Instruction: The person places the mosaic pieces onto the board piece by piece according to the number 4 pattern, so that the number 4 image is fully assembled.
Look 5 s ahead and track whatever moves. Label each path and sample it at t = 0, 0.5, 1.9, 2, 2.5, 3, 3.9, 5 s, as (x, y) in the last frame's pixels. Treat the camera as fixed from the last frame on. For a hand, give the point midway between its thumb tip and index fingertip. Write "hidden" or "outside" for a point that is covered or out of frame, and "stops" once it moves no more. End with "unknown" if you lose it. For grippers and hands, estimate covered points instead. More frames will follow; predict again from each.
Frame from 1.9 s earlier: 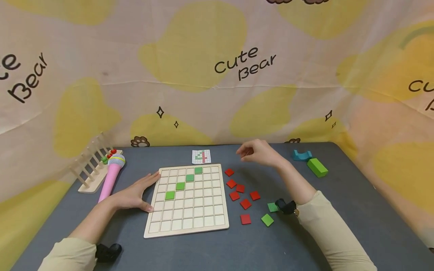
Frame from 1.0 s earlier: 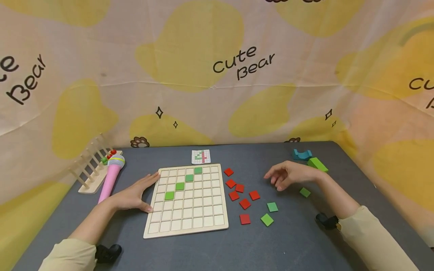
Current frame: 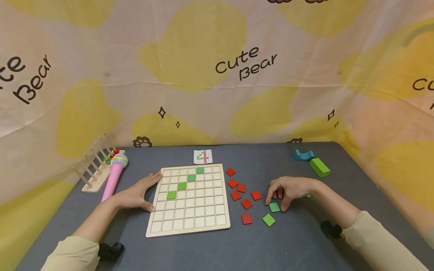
green square tile: (274, 207) (274, 209) (242, 191) (237, 189) (215, 181) (195, 179) (169, 193) (170, 203)
right hand: (272, 208) (272, 209) (239, 190) (233, 189) (211, 181) (192, 178) (165, 191) (167, 201)

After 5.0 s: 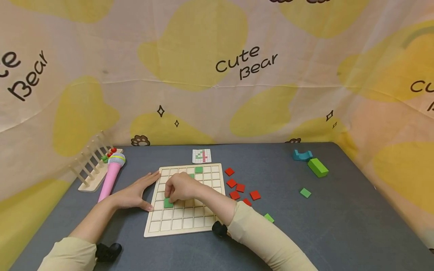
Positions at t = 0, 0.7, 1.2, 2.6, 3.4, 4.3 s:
right hand: (165, 201) (165, 203) (175, 188) (253, 200) (264, 220) (265, 218)

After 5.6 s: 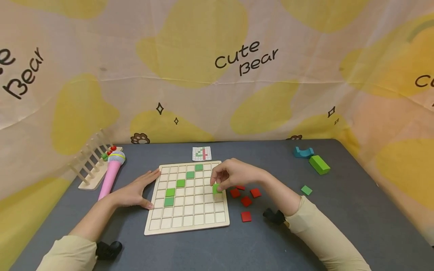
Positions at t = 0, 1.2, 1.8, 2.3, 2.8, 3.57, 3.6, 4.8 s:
lime green square tile: (217, 188) (177, 193) (179, 198) stops
right hand: (213, 189) (174, 192) (175, 196) (176, 199) (176, 199) (178, 193) (180, 191) (283, 175)

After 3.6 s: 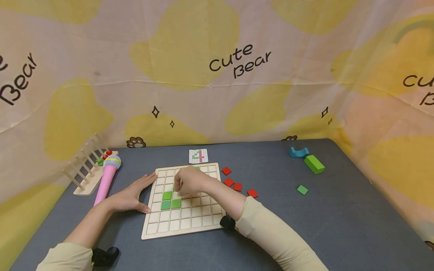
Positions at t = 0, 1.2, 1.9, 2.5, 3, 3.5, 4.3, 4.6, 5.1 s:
green square tile: (302, 190) (302, 190) (302, 190) (297, 186) (284, 184) (256, 184) (207, 182) (193, 184) (177, 183)
right hand: (176, 194) (279, 175) (300, 190) (295, 188) (282, 184) (253, 184) (203, 182) (190, 184) (175, 182)

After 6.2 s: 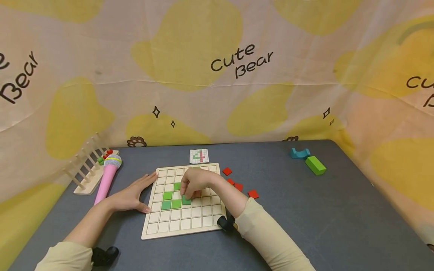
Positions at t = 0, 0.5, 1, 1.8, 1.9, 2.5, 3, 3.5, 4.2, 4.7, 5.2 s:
red square tile: (227, 172) (227, 172) (227, 172) (227, 172) (227, 172) (227, 172) (227, 172) (227, 171) (229, 169) (227, 167) (216, 167)
right hand: (182, 198) (182, 200) (182, 200) (214, 164) (217, 163) (222, 166) (223, 171) (224, 172) (227, 169) (224, 167) (212, 166)

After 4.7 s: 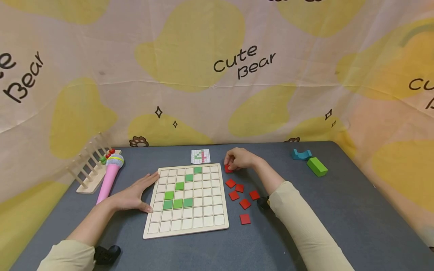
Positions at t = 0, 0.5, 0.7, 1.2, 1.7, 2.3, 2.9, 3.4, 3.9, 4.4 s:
red square tile: (229, 168) (218, 167) (214, 168) (205, 173) (198, 173) stops
right hand: (226, 167) (213, 166) (209, 168) (201, 171) (195, 172) (195, 174) (195, 174) (194, 175) (208, 168) (224, 175)

